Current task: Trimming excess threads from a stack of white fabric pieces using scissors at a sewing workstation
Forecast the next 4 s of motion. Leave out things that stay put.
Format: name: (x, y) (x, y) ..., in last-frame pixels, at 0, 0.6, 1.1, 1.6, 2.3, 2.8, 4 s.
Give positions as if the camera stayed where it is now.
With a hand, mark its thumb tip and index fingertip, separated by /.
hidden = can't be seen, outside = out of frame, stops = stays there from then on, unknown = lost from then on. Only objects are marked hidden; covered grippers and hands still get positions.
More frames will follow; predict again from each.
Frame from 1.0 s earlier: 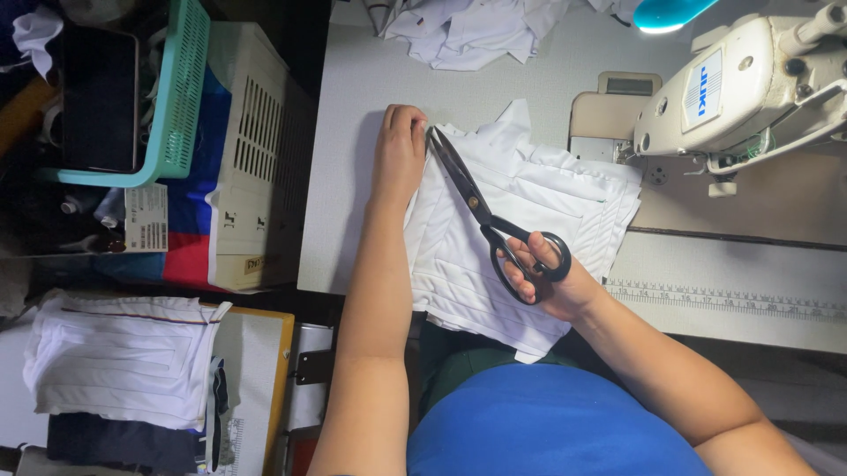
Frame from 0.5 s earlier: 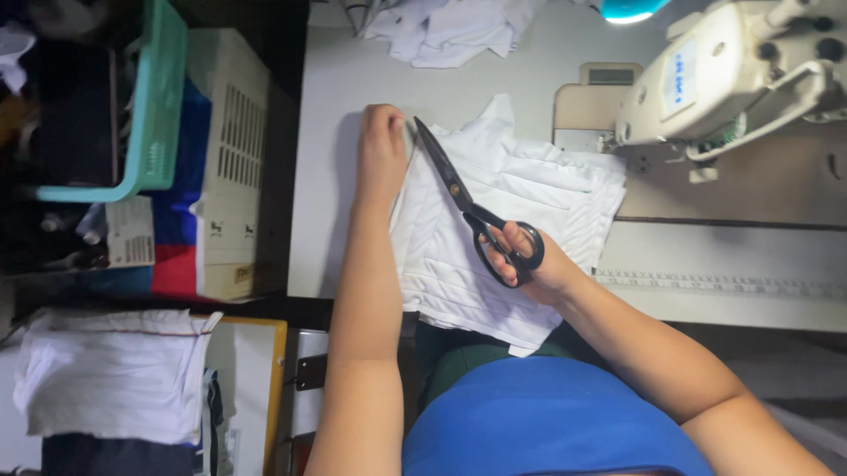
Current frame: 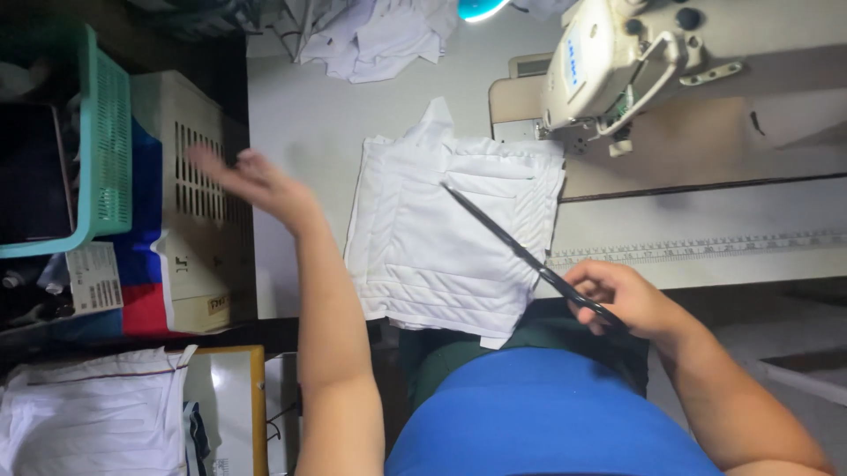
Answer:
black tailor's scissors: (532, 260) (632, 254) (637, 234) (630, 216) (630, 208) (681, 215) (665, 197)
left hand: (249, 153)/(209, 151) (559, 154)/(550, 157) (541, 154)/(540, 158) (542, 152)/(541, 155) (541, 152)/(542, 154) (601, 234)/(635, 202) (505, 263)/(526, 222)
right hand: (572, 320)/(562, 292) (666, 317)/(662, 298) (668, 304)/(682, 260) (665, 279)/(680, 235) (664, 269)/(679, 227) (698, 279)/(719, 241) (667, 263)/(694, 231)

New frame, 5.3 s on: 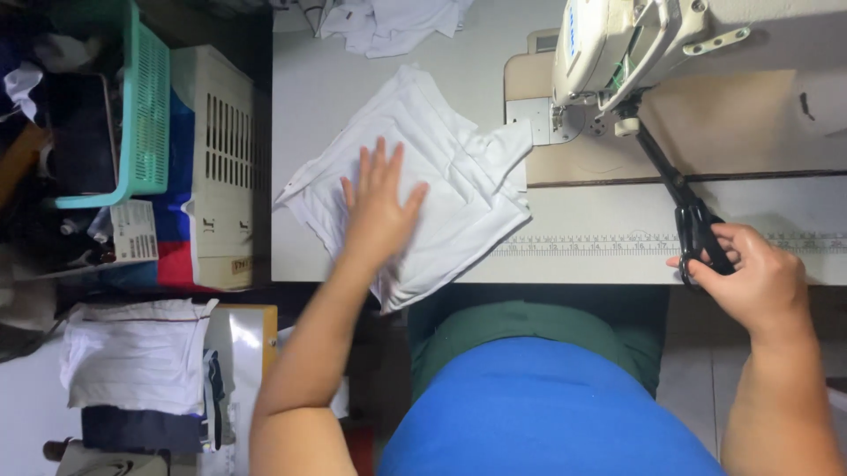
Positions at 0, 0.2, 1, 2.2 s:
black tailor's scissors: (683, 196) (690, 218) (549, 282) (516, 252)
white quilted fabric piece: (404, 185) (395, 175) (374, 163) (390, 167)
left hand: (415, 183)/(395, 144) (417, 185)/(400, 140) (445, 206)/(444, 202) (482, 225)/(479, 224)
right hand: (694, 267)/(718, 231) (696, 293)/(727, 260) (594, 325)/(581, 335) (528, 292)/(529, 294)

